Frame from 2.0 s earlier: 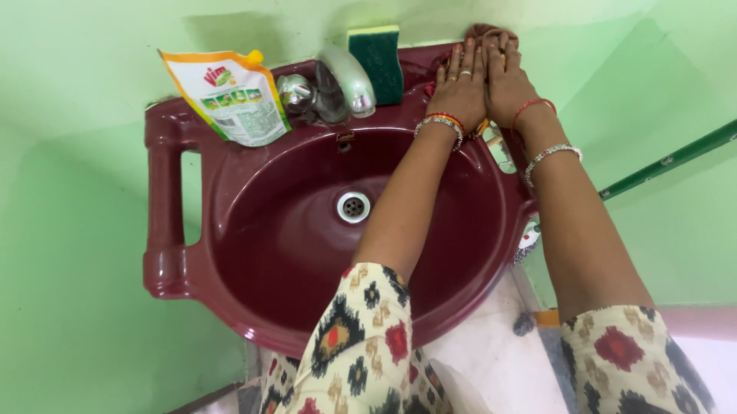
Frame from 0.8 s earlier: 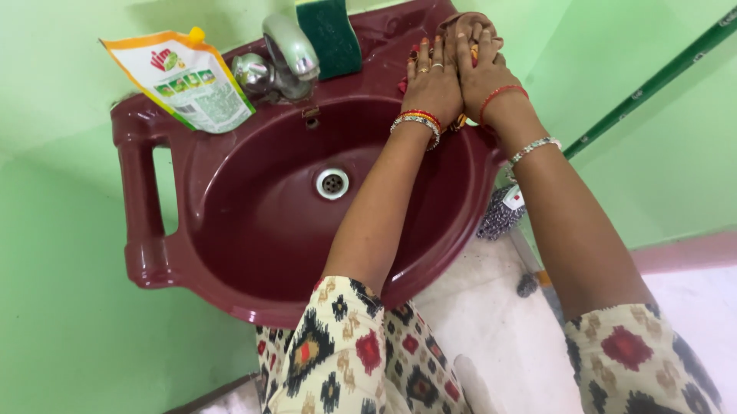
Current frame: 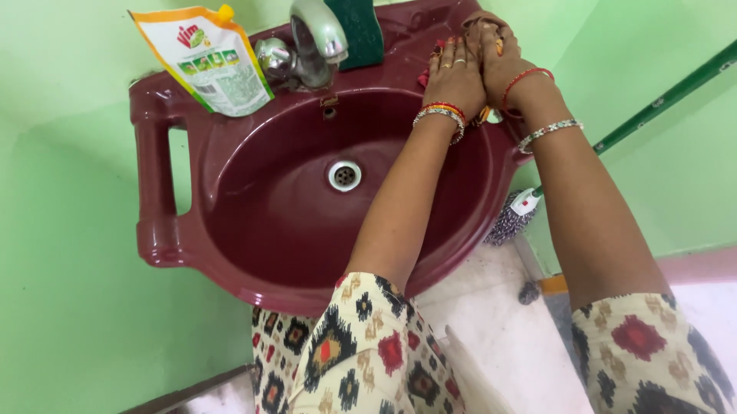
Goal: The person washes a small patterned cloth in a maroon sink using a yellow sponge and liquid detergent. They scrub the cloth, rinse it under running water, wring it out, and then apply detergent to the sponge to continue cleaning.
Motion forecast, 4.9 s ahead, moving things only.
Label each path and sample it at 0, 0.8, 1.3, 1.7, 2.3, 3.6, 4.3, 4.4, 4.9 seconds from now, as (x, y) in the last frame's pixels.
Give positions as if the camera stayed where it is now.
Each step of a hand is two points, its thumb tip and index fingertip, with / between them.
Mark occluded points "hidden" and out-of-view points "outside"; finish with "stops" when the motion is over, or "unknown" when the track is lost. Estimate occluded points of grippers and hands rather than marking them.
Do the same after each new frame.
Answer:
red and brown floral cloth: (474, 60) (484, 82) (470, 44) (475, 61) (505, 116) (443, 69) (463, 155) (455, 170) (372, 267)
left hand: (470, 74)/(465, 41) (484, 93)/(476, 64) (469, 56)/(459, 24) (477, 74)/(468, 42) (510, 118)/(509, 98) (444, 97)/(432, 59) (464, 173)/(467, 165) (468, 181)/(469, 178) (393, 258)/(399, 253)
right hand: (491, 87)/(491, 22) (498, 117)/(502, 43) (487, 74)/(484, 6) (495, 83)/(494, 21) (512, 115)/(529, 77) (446, 109)/(455, 54) (468, 181)/(471, 133) (463, 196)/(461, 150) (376, 276)/(395, 260)

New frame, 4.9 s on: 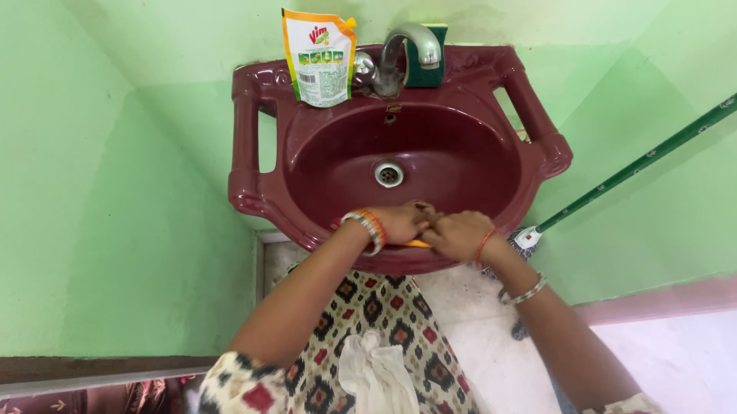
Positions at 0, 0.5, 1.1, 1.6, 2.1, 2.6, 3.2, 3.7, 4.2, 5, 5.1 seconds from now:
red and brown floral cloth: (415, 230) (389, 234) (477, 204) (509, 184) (462, 217) (487, 202) (487, 201) (454, 216) (478, 194) (420, 233) (435, 227)
left hand: (434, 225)/(435, 226) (417, 253)/(405, 239) (515, 222)/(496, 199) (527, 193)/(511, 186) (486, 238)/(483, 188) (517, 215)/(500, 189) (519, 214)/(497, 187) (488, 236)/(477, 221) (536, 195)/(526, 166) (477, 241)/(474, 212) (493, 233)/(487, 208)
right hand: (423, 231)/(434, 227) (420, 262)/(417, 220) (517, 230)/(507, 185) (524, 199)/(551, 156) (494, 247)/(506, 205) (520, 216)/(538, 196) (521, 216)/(534, 198) (501, 242)/(515, 221) (538, 189)/(550, 168) (488, 231)/(486, 213) (500, 224)/(497, 207)

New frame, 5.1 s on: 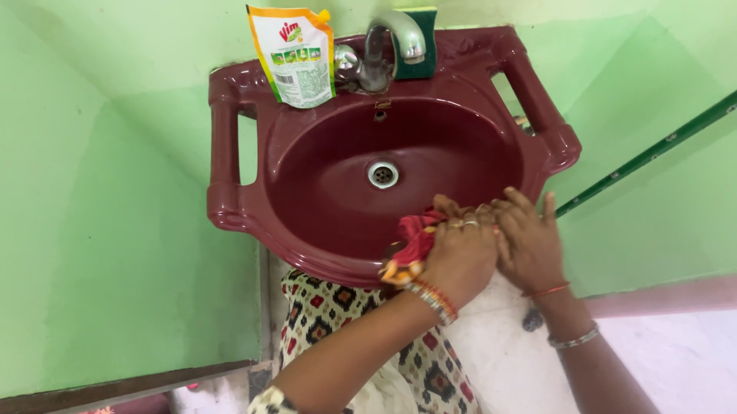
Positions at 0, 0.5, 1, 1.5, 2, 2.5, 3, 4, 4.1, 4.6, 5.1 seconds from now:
red and brown floral cloth: (426, 233) (468, 179) (447, 125) (450, 140) (443, 148) (423, 125) (432, 139) (341, 212) (320, 213) (274, 205) (324, 234)
left hand: (488, 239)/(481, 211) (526, 178)/(495, 139) (488, 116)/(477, 91) (503, 139)/(494, 114) (503, 156)/(492, 118) (468, 103)/(448, 68) (485, 131)/(485, 100) (400, 243)/(386, 246) (378, 251)/(364, 254) (301, 253)/(305, 235) (386, 273)/(374, 251)
right hand: (496, 227)/(492, 208) (515, 154)/(500, 137) (480, 93)/(471, 75) (496, 116)/(492, 100) (494, 127)/(493, 106) (457, 79)/(451, 65) (489, 111)/(482, 91) (406, 245)/(399, 239) (383, 251)/(380, 250) (303, 272)/(320, 254) (392, 278)/(397, 263)

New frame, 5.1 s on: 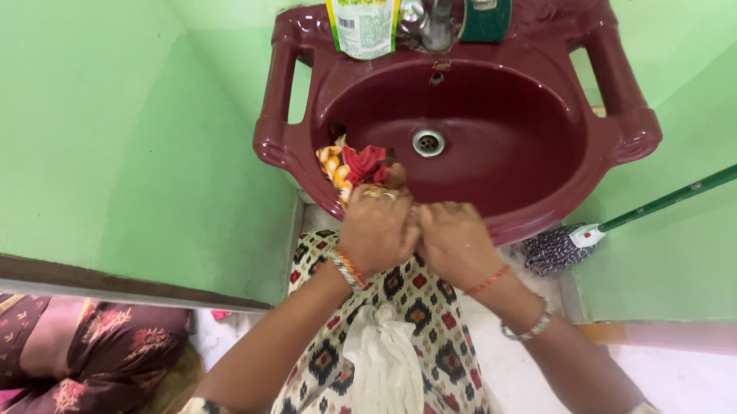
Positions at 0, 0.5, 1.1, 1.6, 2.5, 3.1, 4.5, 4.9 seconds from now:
red and brown floral cloth: (362, 175) (435, 195) (361, 174) (320, 121) (338, 107) (331, 115) (357, 96) (339, 114)
left hand: (414, 222)/(406, 200) (520, 233)/(501, 209) (395, 214)/(384, 210) (337, 170)/(334, 135) (339, 135)/(315, 87) (333, 144)/(321, 110) (353, 106)/(348, 62) (344, 139)/(330, 116)
right hand: (418, 231)/(425, 220) (508, 241)/(516, 202) (401, 232)/(419, 234) (345, 182)/(338, 147) (347, 107)/(335, 71) (331, 121)/(317, 95) (362, 107)/(356, 64) (335, 126)/(325, 104)

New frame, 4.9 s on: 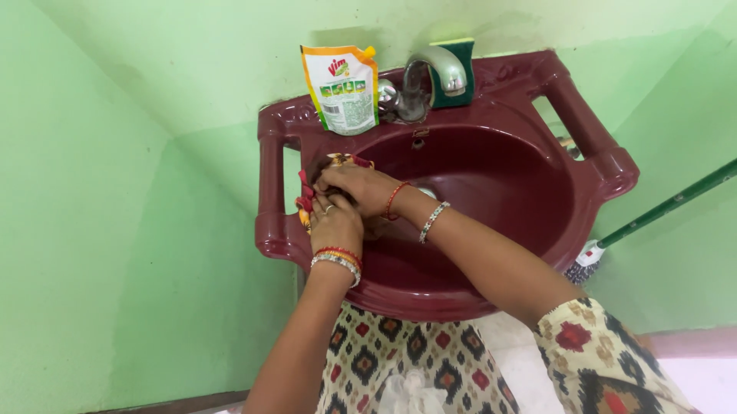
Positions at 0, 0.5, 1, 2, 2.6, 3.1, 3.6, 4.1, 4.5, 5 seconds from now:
red and brown floral cloth: (336, 193) (344, 173) (339, 187) (411, 168) (385, 190) (421, 201) (438, 239) (425, 212) (424, 221) (434, 217)
left hand: (344, 214)/(326, 195) (346, 178)/(330, 151) (342, 202)/(327, 178) (416, 174)/(416, 154) (427, 196)/(394, 169) (417, 220)/(420, 186) (422, 249)/(432, 232) (436, 243)/(438, 229) (440, 252)/(447, 230) (430, 234)/(434, 205)
right hand: (335, 209)/(323, 190) (342, 183)/(328, 149) (338, 193)/(328, 174) (427, 155)/(428, 148) (392, 180)/(374, 168) (433, 197)/(426, 186) (437, 209)/(435, 207) (424, 195)/(407, 183) (407, 199)/(393, 192) (444, 193)/(446, 190)

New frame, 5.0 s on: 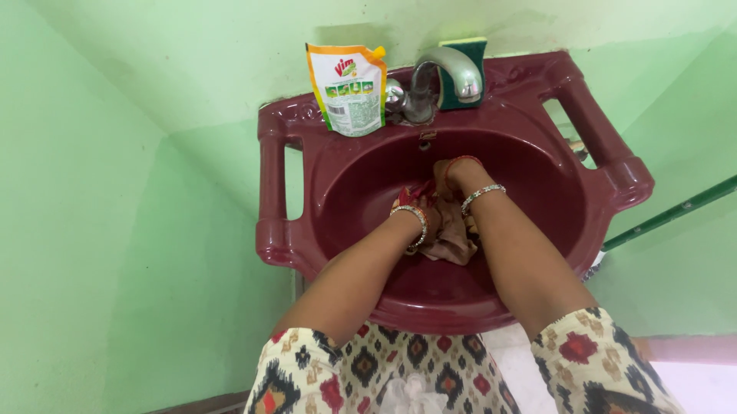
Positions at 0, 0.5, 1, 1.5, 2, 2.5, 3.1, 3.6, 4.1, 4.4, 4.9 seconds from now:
red and brown floral cloth: (440, 221) (445, 249) (443, 269) (394, 275) (414, 284) (488, 287) (387, 281) (334, 249) (404, 297) (452, 310) (362, 288)
left hand: (435, 239)/(440, 208) (432, 260)/(426, 251) (447, 292)/(434, 287) (375, 297)/(371, 278) (397, 312)/(391, 291) (484, 334)/(472, 303) (369, 305)/(363, 283) (319, 275)/(322, 250) (386, 338)/(380, 305) (436, 343)/(431, 309) (354, 309)/(350, 281)
right hand: (451, 196)/(453, 193) (438, 254)/(430, 240) (456, 294)/(455, 286) (383, 307)/(393, 287) (411, 325)/(410, 289) (487, 330)/(484, 298) (382, 318)/(379, 280) (339, 287)/(339, 244) (400, 336)/(393, 303) (461, 348)/(467, 294) (370, 332)/(366, 282)

